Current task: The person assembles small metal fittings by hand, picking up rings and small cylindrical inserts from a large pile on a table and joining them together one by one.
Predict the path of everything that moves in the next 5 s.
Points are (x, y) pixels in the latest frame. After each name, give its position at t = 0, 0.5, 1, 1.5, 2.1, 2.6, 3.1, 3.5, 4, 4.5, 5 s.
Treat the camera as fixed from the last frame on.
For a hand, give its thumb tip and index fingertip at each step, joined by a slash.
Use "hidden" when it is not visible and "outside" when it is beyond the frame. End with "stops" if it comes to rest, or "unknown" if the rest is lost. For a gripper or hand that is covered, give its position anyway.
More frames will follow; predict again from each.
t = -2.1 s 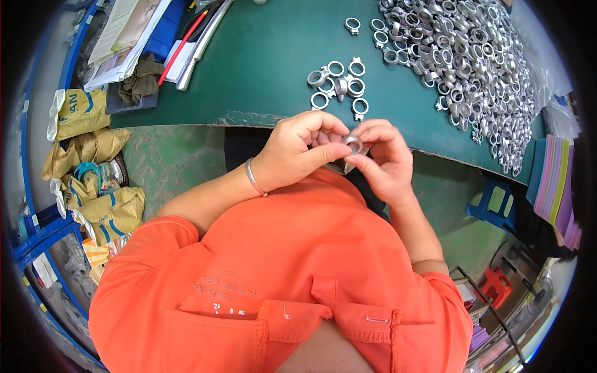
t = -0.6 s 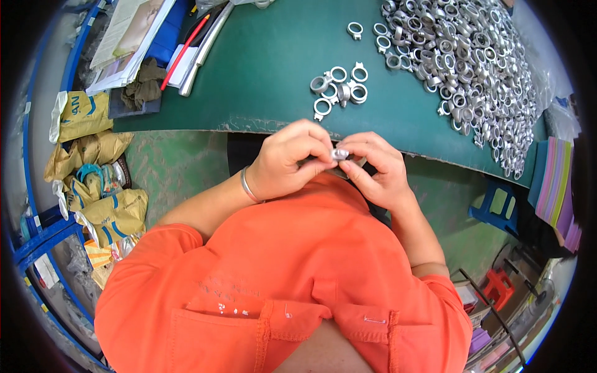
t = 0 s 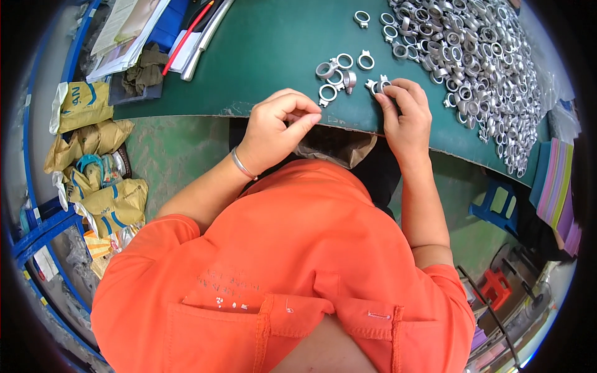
silver metal ring: (384, 86) (349, 129) (340, 148) hidden hidden hidden hidden hidden hidden hidden hidden
silver metal ring: (374, 89) (374, 89) (374, 89) (359, 121) (332, 145) hidden hidden hidden hidden hidden hidden
silver metal ring: (350, 82) (350, 82) (350, 82) (350, 82) (350, 82) (367, 114) (343, 125) (337, 114) (332, 139) hidden hidden
silver metal ring: (366, 62) (366, 62) (366, 62) (366, 62) (366, 62) (366, 62) (366, 62) (365, 98) (360, 128) (362, 146) hidden
left hand: (316, 118)/(317, 115) (340, 141)/(341, 133) (322, 141)/(328, 136) (340, 131)/(343, 119) (330, 156)/(324, 149) (344, 136)/(345, 126) (338, 131)/(337, 106) (321, 101)/(341, 100) (326, 126)/(337, 128) (319, 121)/(323, 120) (318, 111)/(319, 101)
right hand: (379, 96)/(384, 90) (352, 140)/(352, 134) (358, 132)/(360, 123) (371, 123)/(362, 117) (355, 87)/(364, 75) (367, 109)/(367, 101) (371, 82)/(367, 68) (366, 107)/(369, 101) (370, 135)/(372, 116) (366, 142)/(358, 131) (346, 99)/(347, 87)

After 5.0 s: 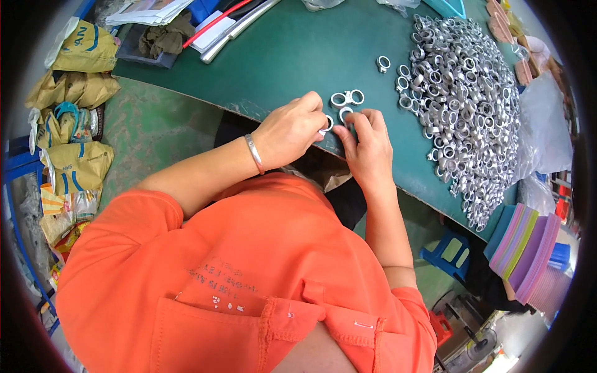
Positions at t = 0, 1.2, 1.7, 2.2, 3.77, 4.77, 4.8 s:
silver metal ring: (326, 124) (325, 131) (321, 142) (327, 139) hidden hidden hidden
silver metal ring: (339, 99) (339, 99) (350, 144) (344, 177) hidden hidden hidden
left hand: (317, 133)/(322, 124) (316, 136)/(318, 131) (324, 156)/(328, 128) (319, 132)/(327, 131) (328, 159)/(332, 157) (400, 123)/(407, 108) (396, 125)/(403, 109)
right hand: (345, 129)/(350, 119) (345, 123)/(347, 118) (351, 155)/(360, 133) (355, 172)/(341, 162) (375, 109)/(379, 92) (369, 120)/(387, 104) (366, 124)/(382, 107)

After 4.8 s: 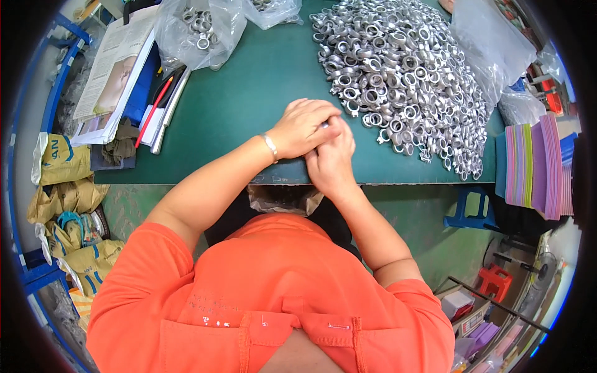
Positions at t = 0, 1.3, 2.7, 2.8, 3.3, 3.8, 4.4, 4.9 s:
silver metal ring: hidden (300, 165) (291, 199) (290, 202) hidden hidden hidden hidden
silver metal ring: hidden hidden (325, 157) (325, 157) (307, 179) (295, 191) (286, 198) hidden
silver metal ring: hidden (308, 149) (308, 149) (308, 149) (308, 149) (308, 149) (308, 149) (287, 181)
left hand: (332, 129)/(336, 110) (284, 161)/(292, 155) (279, 192)/(285, 183) (275, 191)/(280, 184) (293, 192)/(297, 182) (291, 199)/(296, 179) (283, 201)/(286, 196) (288, 190)/(289, 181)
right hand: (307, 143)/(314, 120) (303, 173)/(309, 153) (295, 207)/(299, 199) (301, 200)/(305, 193) (312, 188)/(317, 180) (305, 200)/(305, 187) (306, 193)/(308, 185) (302, 189)/(297, 182)

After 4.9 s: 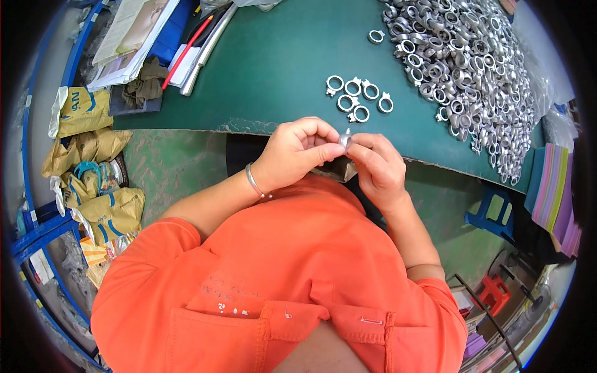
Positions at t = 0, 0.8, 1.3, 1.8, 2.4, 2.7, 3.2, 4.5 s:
silver metal ring: (360, 114) (360, 114) (346, 145) (349, 151) (330, 158) hidden hidden hidden
silver metal ring: (385, 104) (385, 104) (385, 104) (385, 104) (385, 104) (380, 104) (348, 146) hidden
silver metal ring: (346, 103) (346, 103) (346, 103) (346, 103) (346, 103) (346, 103) (346, 103) (346, 147)
left hand: (337, 151)/(339, 142) (326, 162)/(329, 155) (333, 148)/(337, 135) (334, 149)/(338, 139) (317, 142)/(320, 139) (322, 146)/(325, 143) (339, 155)/(341, 148) (334, 157)/(335, 152)
right hand: (352, 153)/(349, 144) (340, 175)/(346, 158) (355, 151)/(353, 143) (344, 158)/(358, 141) (355, 154)/(362, 142) (379, 115)/(383, 109) (351, 151)/(358, 131) (354, 141)/(352, 128)

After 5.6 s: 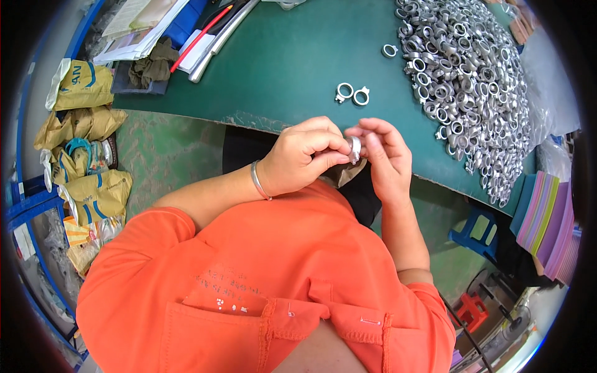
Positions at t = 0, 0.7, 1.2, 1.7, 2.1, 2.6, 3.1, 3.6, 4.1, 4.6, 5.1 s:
silver metal ring: (361, 97) (363, 103) (345, 144) (340, 156) hidden hidden hidden hidden hidden hidden hidden
silver metal ring: (344, 91) (344, 91) (344, 91) (344, 91) (346, 98) (344, 138) hidden hidden hidden hidden hidden
silver metal ring: (390, 50) (390, 50) (390, 50) (390, 50) (390, 50) (390, 50) (390, 50) (376, 88) (370, 120) (348, 169) hidden
left hand: (342, 156)/(347, 153) (327, 147)/(329, 139) (335, 153)/(338, 149) (310, 139)/(310, 121) (317, 138)/(319, 122) (329, 137)/(334, 129) (337, 170)/(344, 163) unknown
right hand: (362, 143)/(362, 125) (361, 112)/(364, 108) (356, 138)/(355, 131) (355, 155)/(355, 143) (353, 109)/(355, 106) (347, 148)/(348, 140) (353, 150)/(357, 142) (376, 91)/(375, 78) (383, 127)/(383, 104) (354, 162)/(345, 155) (407, 80)/(408, 65)

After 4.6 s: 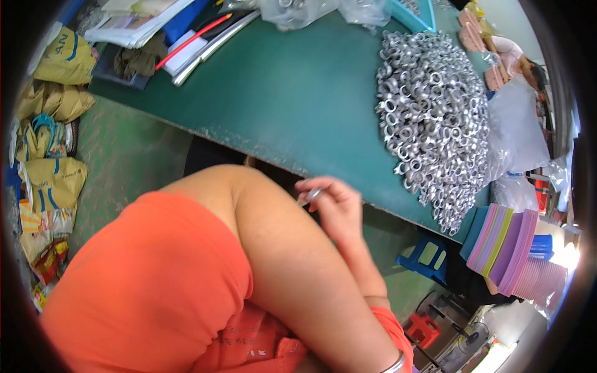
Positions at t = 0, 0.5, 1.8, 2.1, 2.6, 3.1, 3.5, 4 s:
handful of silver metal rings: hidden hidden (374, 74) (364, 81) (356, 97) (352, 94) stops
right hand: (317, 189)/(309, 181) (378, 119)/(382, 106) (357, 64)/(364, 60) (339, 86)/(347, 77) (339, 144)/(349, 121) (350, 135)/(356, 118) (350, 131)/(354, 114) (344, 131)/(349, 111)

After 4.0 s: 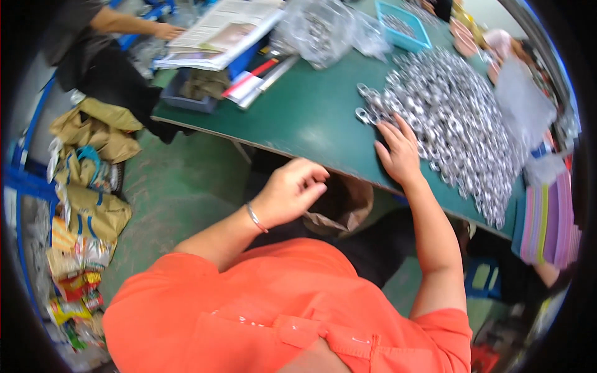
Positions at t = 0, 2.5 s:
right hand: (380, 143)/(380, 125) (369, 197)/(369, 193)

